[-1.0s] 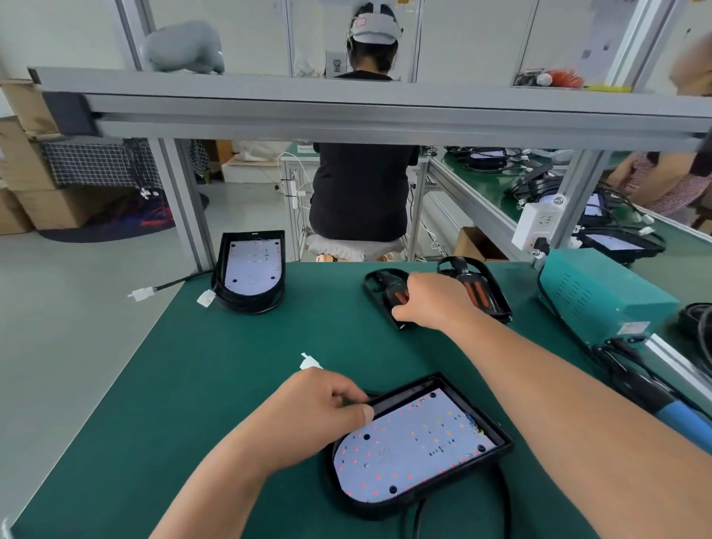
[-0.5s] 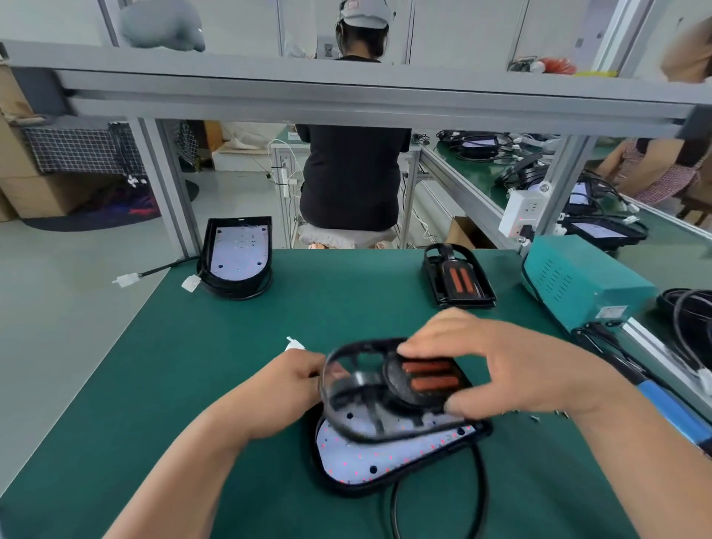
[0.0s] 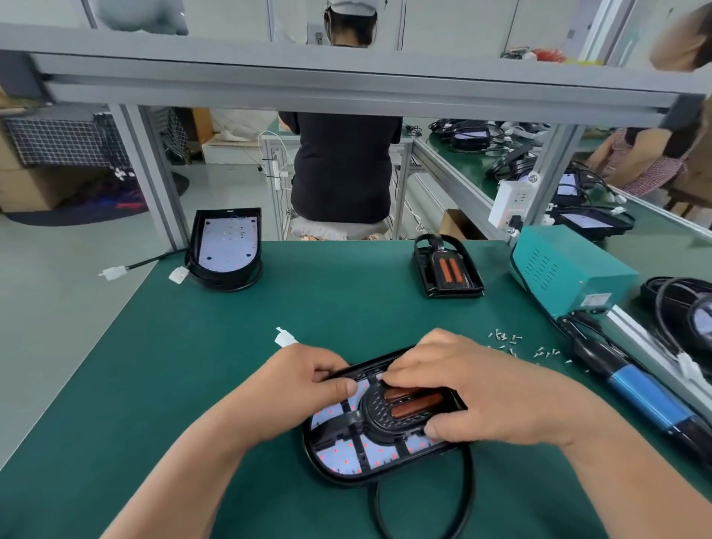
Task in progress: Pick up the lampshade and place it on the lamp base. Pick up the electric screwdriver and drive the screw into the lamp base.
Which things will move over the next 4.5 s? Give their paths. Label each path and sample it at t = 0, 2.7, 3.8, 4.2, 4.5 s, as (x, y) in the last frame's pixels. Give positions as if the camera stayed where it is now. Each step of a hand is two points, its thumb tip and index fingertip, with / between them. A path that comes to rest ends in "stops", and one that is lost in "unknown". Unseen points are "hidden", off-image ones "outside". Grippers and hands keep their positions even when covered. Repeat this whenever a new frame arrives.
blue and black electric screwdriver: (643, 395) (706, 319) (457, 273) (451, 274) (450, 277)
left hand: (354, 385)/(349, 396) (323, 340)/(331, 336) (344, 350)/(354, 339) (349, 351)/(353, 339) (349, 347)/(354, 333)
right hand: (427, 427)/(382, 380) outside/(693, 289) (454, 241)/(456, 235) (448, 238)/(453, 239) (457, 236)/(454, 245)

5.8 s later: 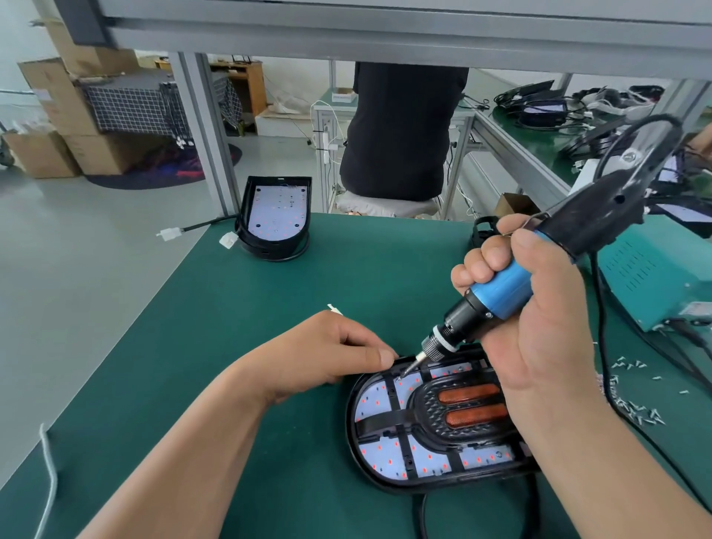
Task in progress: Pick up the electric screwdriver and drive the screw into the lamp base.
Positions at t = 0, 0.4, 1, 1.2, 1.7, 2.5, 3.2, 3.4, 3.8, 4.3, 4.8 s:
blue and black electric screwdriver: (510, 289) (490, 299) (483, 304) (479, 301) (562, 269) (553, 269) (546, 272) (543, 273) (534, 271) (544, 272) (511, 295)
small silver screw: (403, 374) (393, 389) (389, 392) (390, 390) hidden hidden hidden hidden hidden hidden hidden
small silver screw: hidden hidden hidden hidden hidden hidden (395, 339) (396, 340) (398, 344) (398, 350) (411, 434)
left hand: (391, 357)/(393, 365) (387, 358)/(392, 367) (388, 361)/(392, 369) (390, 358)/(394, 367) (355, 339)/(382, 338) (384, 323)/(399, 326) (390, 347)/(408, 339) (391, 350)/(406, 340) (392, 347)/(406, 338) (387, 337)/(403, 329) (392, 365)/(385, 368)
right hand: (503, 241)/(498, 232) (484, 252)/(478, 239) (461, 261)/(467, 261) (447, 274)/(458, 270) (569, 220)/(562, 215) (566, 221)/(559, 222) (559, 226)/(553, 227) (554, 228)/(550, 228) (545, 219)/(533, 226) (556, 220)/(540, 227) (501, 245)/(482, 249)

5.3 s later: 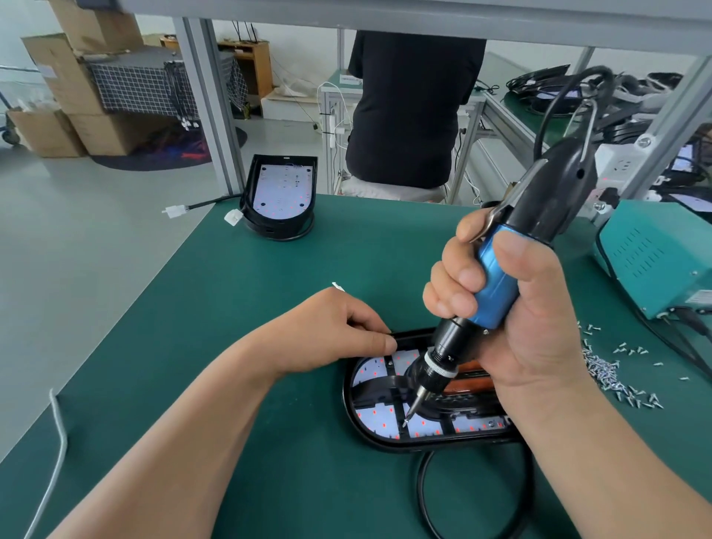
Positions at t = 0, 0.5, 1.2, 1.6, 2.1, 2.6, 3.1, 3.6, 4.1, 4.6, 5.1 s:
black lamp base with LED board: (436, 401) (435, 417) (441, 392) stops
blue and black electric screwdriver: (497, 280) (488, 307) (567, 256) (567, 259) (573, 254) (571, 254) (563, 255) (556, 254) (546, 251) (539, 255) (565, 251)
small silver screw: hidden hidden hidden hidden hidden (408, 319) (408, 319) (409, 318) (407, 311) (406, 299) (418, 293)
left hand: (396, 345)/(388, 349) (395, 351)/(380, 364) (360, 311)/(383, 310) (375, 287)/(382, 301) (387, 311)/(405, 304) (401, 326)/(413, 319) (400, 327)/(415, 320) (403, 330)/(413, 320) (401, 320)/(409, 307) (397, 302)/(409, 289) (378, 301)/(388, 303)
right hand: (488, 243)/(455, 241) (449, 296)/(438, 289) (571, 206)/(560, 204) (573, 217)/(567, 214) (583, 208)/(577, 209) (588, 203)/(579, 206) (575, 206)/(570, 206) (568, 206)/(565, 208) (593, 194)/(554, 215) (561, 213)/(538, 224) (591, 207)/(570, 219)

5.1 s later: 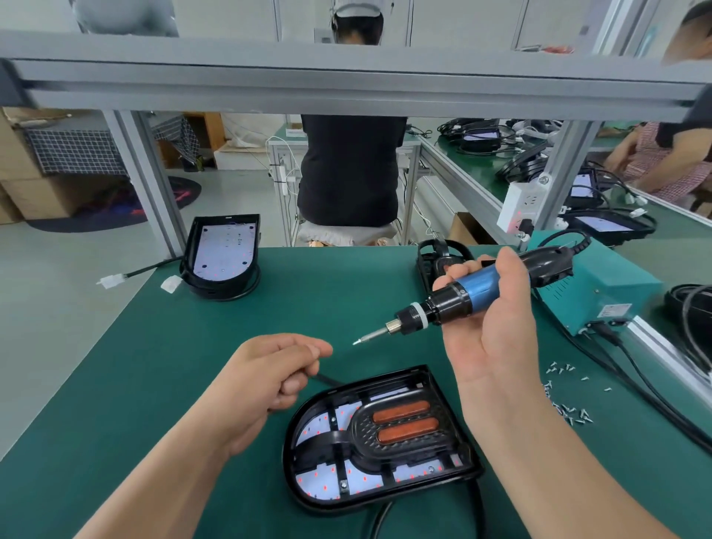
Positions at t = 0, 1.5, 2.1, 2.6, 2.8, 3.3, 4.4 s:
black lamp base with LED board: (378, 443) (382, 440) (390, 439) stops
blue and black electric screwdriver: (481, 289) (509, 309) (508, 312) (525, 305) (508, 306) (510, 307) (531, 306)
small silver screw: (357, 342) (411, 382) (381, 395) (388, 379) (376, 375) (373, 368) (429, 382)
left hand: (319, 356)/(330, 357) (348, 390)/(346, 392) (381, 402)/(393, 382) (388, 387)/(396, 386) (376, 380)/(373, 388) (380, 377)/(370, 362) (353, 393)/(332, 401)
right hand: (493, 249)/(480, 260) (504, 269)/(505, 259) (517, 269)/(507, 261) (541, 263)/(527, 268) (540, 265)/(515, 270) (537, 266)/(512, 275) (534, 261)/(537, 256)

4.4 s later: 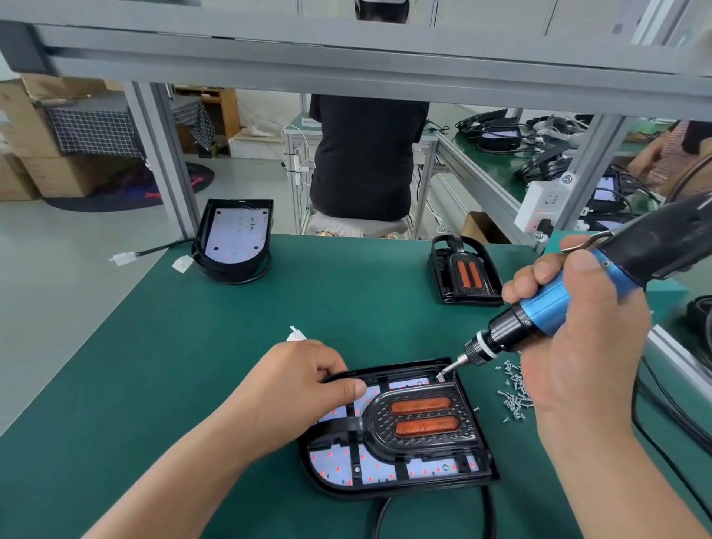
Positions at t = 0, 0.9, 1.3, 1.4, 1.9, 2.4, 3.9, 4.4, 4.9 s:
blue and black electric screwdriver: (554, 304) (540, 307) (566, 309) (579, 303) (559, 304) (538, 310) (544, 311) (555, 309) (561, 309)
small silver screw: hidden hidden hidden hidden hidden hidden hidden (373, 360) (400, 386)
left hand: (361, 383)/(338, 390) (362, 377)/(339, 392) (359, 383)/(337, 394) (356, 369)/(343, 382) (326, 336)/(345, 327) (353, 327)/(364, 359) (349, 339)/(358, 348) (375, 367)/(390, 358) (399, 388)/(407, 381)
right hand: (561, 257)/(564, 252) (517, 277)/(534, 272) (557, 269)/(566, 249) (589, 254)/(586, 248) (570, 261)/(560, 272) (550, 264)/(538, 275) (550, 270)/(545, 276) (566, 265)/(556, 268) (577, 263)/(567, 263)

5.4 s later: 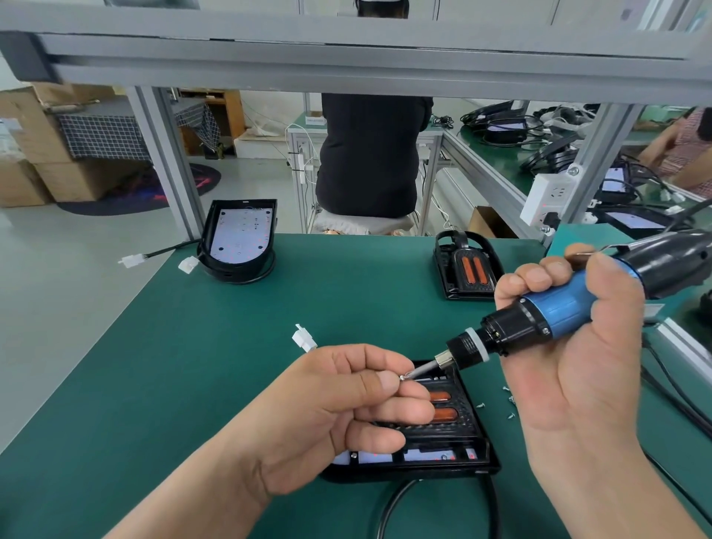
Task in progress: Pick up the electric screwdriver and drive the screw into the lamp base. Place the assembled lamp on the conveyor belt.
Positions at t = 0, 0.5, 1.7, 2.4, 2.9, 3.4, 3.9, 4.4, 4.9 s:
black lamp base with LED board: (412, 447) (412, 447) (387, 418) (381, 408) (382, 415) (383, 415) (381, 407) stops
blue and black electric screwdriver: (562, 306) (551, 303) (582, 302) (559, 312) (555, 334) (543, 348) (688, 282) (707, 381) (668, 379)
small silver screw: (402, 378) (397, 374) (458, 428) (445, 439) (442, 457) (438, 461) hidden hidden hidden
left hand: (398, 383)/(410, 375) (387, 376)/(395, 369) (343, 370)/(322, 385) (339, 362)/(319, 376) (338, 361)/(321, 371) stops
right hand: (577, 257)/(570, 259) (574, 252)/(558, 259) (582, 255)/(565, 252) (544, 272)/(534, 265) (525, 322)/(494, 296) (494, 350)/(486, 328) outside/(662, 235) (653, 362)/(669, 363) (624, 385)/(651, 363)

